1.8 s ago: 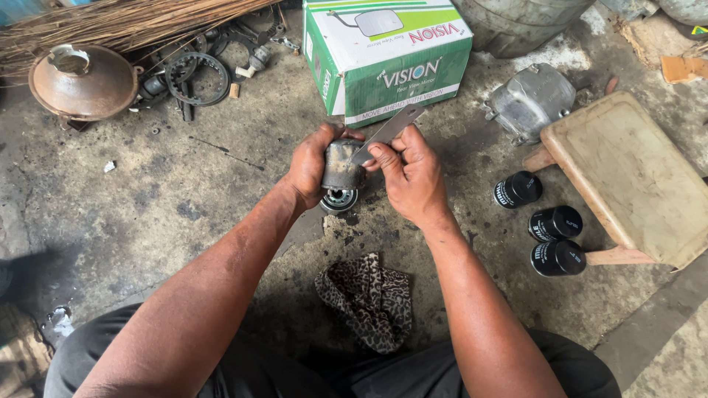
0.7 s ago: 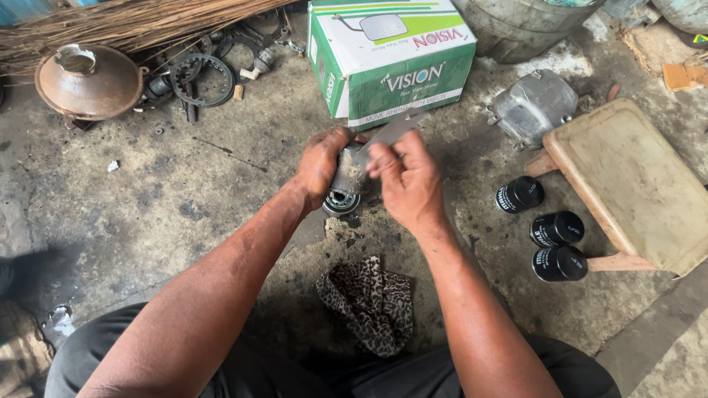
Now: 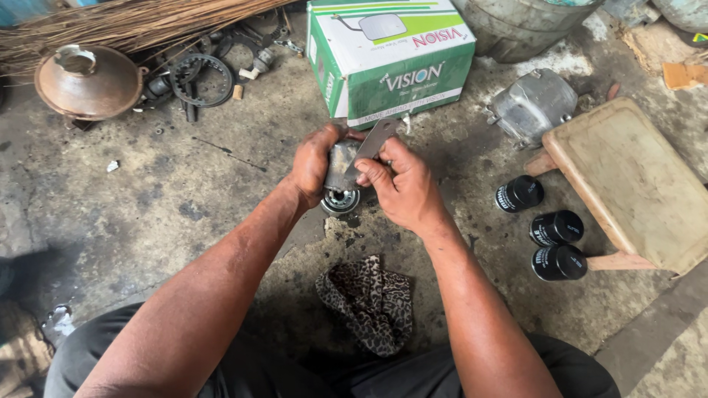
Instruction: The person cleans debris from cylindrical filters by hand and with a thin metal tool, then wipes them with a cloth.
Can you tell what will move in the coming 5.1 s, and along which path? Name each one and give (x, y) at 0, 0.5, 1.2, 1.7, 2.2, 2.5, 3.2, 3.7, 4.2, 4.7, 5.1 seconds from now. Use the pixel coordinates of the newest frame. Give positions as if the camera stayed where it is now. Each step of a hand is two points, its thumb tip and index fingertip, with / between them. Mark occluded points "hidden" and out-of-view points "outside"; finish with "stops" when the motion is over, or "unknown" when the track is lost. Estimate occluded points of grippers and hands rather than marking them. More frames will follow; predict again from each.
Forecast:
thin flat metal blade: (372, 147) (384, 138) (382, 138) (391, 135) (390, 138) (395, 141) (382, 133) (392, 129) (359, 152) (403, 131) (365, 148)
left hand: (339, 125)/(362, 134) (335, 124)/(358, 132) (342, 135)/(361, 138) (348, 137)/(362, 144) (343, 128)/(361, 141) (347, 118)/(363, 144) (323, 120)/(352, 132) (334, 121)/(359, 133) (323, 121)/(351, 135) (331, 122)/(359, 134) (317, 112)/(351, 125)
right hand: (362, 165)/(360, 150) (372, 149)/(375, 150) (369, 154)/(372, 152) (375, 148)/(379, 142) (373, 150)/(381, 151) (379, 149)/(386, 149) (365, 154)/(374, 153) (377, 145)/(378, 143) (353, 162)/(355, 158) (386, 139)/(391, 131) (353, 168)/(357, 158)

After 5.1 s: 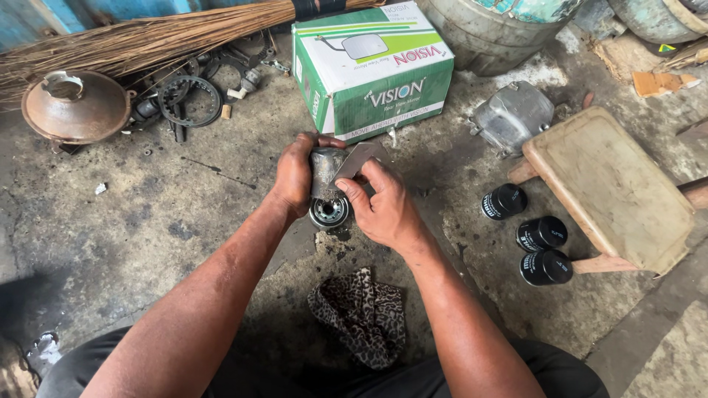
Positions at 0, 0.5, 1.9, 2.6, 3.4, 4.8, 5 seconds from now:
thin flat metal blade: (353, 164) (367, 153) (384, 143) (356, 162) (365, 153) (400, 155) (395, 148)
left hand: (306, 130)/(339, 141) (308, 130)/(339, 141) (317, 126)/(353, 145) (311, 120)/(346, 141) (319, 124)/(351, 147) (334, 127)/(351, 140) (336, 130)/(350, 143)
right hand: (342, 183)/(346, 173) (352, 174)/(350, 166) (365, 160)/(366, 156) (346, 182)/(348, 178) (350, 176)/(347, 165) (364, 166)/(375, 152) (378, 153)/(378, 148)

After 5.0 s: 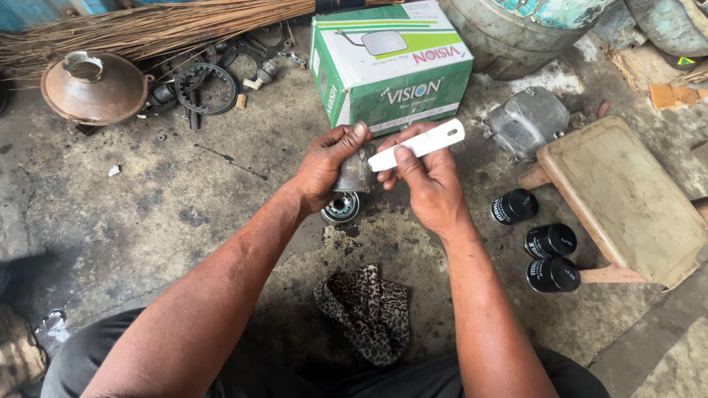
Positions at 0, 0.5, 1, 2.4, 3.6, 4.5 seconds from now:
thin flat metal blade: (416, 146) (397, 157) (399, 157) (396, 152) (395, 156) (385, 159)
left hand: (357, 125)/(369, 140) (366, 145)/(365, 139) (359, 140)/(358, 132) (333, 109)/(360, 148) (331, 113)/(361, 147) (325, 107)/(357, 147)
right hand: (399, 151)/(398, 145) (382, 166)/(382, 160) (383, 162)/(384, 159) (376, 163)/(370, 164) (378, 158)/(378, 155) (369, 167)/(368, 168)

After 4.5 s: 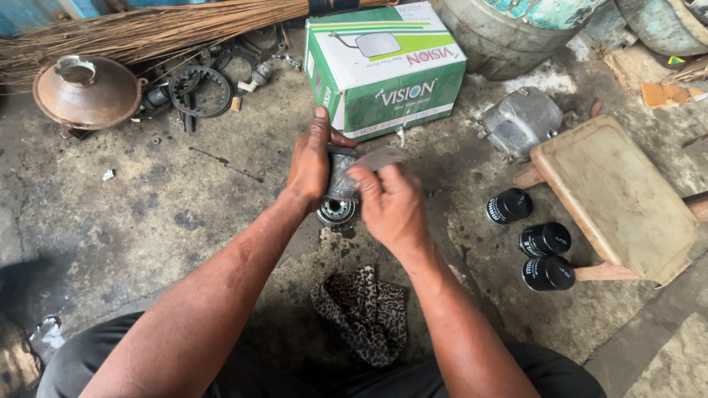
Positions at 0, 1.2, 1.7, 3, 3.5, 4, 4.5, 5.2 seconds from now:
worn grey cylindrical oil filter: (342, 175) (332, 156) (336, 162) (335, 162) (343, 163) (331, 164) (321, 156) (332, 175)
thin flat metal blade: (377, 160) (367, 203) (367, 203) (366, 211) (372, 208) (373, 205) (367, 210) (372, 215)
left hand: (316, 109)/(349, 148) (293, 99)/(331, 129) (305, 103)/(337, 137) (297, 103)/(334, 131) (315, 101)/(352, 136) (305, 106)/(344, 137) (282, 96)/(328, 123) (311, 109)/(345, 139)
right hand: (361, 169)/(360, 170) (353, 186)/(345, 166) (360, 189)/(349, 167) (352, 186)/(344, 175) (358, 184)/(352, 170) (352, 178)/(349, 167) (349, 188)/(343, 178) (350, 182)/(345, 173)

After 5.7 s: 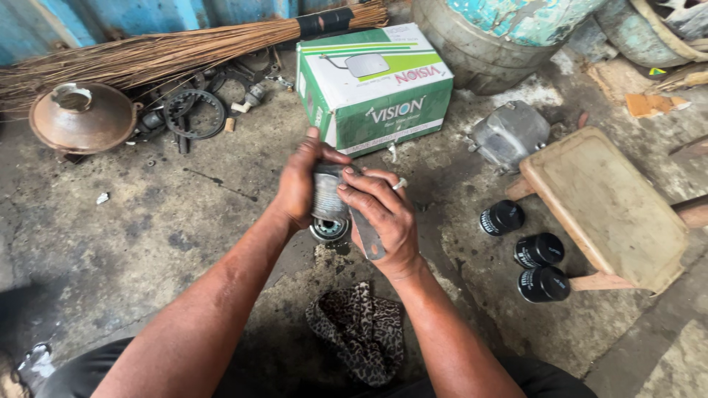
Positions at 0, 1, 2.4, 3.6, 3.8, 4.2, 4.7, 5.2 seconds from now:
worn grey cylindrical oil filter: (330, 192) (344, 193) (340, 189) (334, 186) (329, 179) (331, 179) (328, 177) (334, 178)
thin flat metal blade: (364, 227) (378, 193) (388, 175) (362, 196) (386, 187) (382, 197) (401, 186) (379, 205)
left hand: (313, 131)/(348, 164) (301, 144)/(340, 174) (330, 138)/(342, 151) (321, 135)/(331, 145) (303, 128)/(325, 138) (311, 125)/(327, 138) (310, 124)/(324, 139) (341, 146)/(342, 149)
right hand: (351, 206)/(344, 192) (359, 188)/(361, 182) (363, 187)/(360, 185) (338, 213)/(341, 211) (357, 196)/(358, 203) (352, 202)/(360, 212) (368, 203)/(373, 202) (388, 182)/(378, 199)

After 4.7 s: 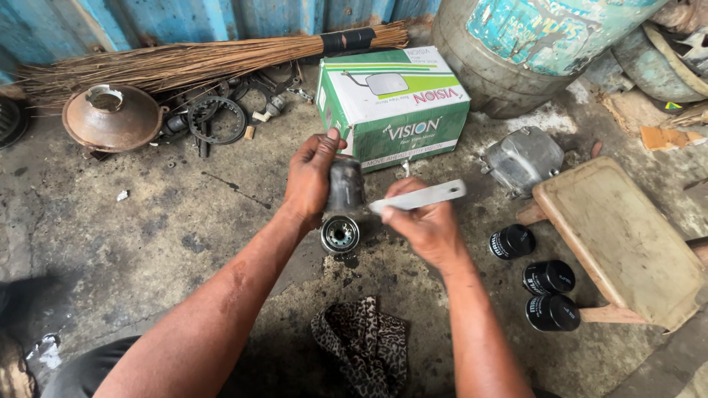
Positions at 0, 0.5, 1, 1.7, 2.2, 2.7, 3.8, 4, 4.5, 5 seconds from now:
worn grey cylindrical oil filter: (345, 185) (351, 187) (354, 197) (353, 191) (347, 186) (352, 179) (341, 170) (357, 191) (360, 207) (357, 200)
thin flat metal blade: (417, 198) (393, 215) (378, 207) (367, 205) (400, 186) (402, 169) (363, 185) (385, 175) (423, 260) hidden
leopard-print cloth: (363, 344) (363, 344) (363, 344) (363, 344) (363, 344) (363, 344) (363, 344) (363, 344) (363, 344) (387, 280)
left hand: (332, 132)/(343, 148) (361, 156)/(360, 158) (367, 168)/(371, 163) (373, 175)/(369, 165) (348, 140)/(354, 154) (336, 146)/(356, 164) (323, 144)/(321, 159) (368, 178)/(349, 169) (362, 197)/(371, 191) (342, 169)/(347, 167)
right hand: (383, 213)/(388, 212) (403, 194)/(392, 209) (393, 203)/(393, 203) (374, 210)/(371, 211) (419, 191)/(416, 188) (411, 184)/(409, 175) (363, 210)/(368, 185) (387, 200)/(389, 176) (385, 304)/(379, 286) (416, 258)/(398, 262)

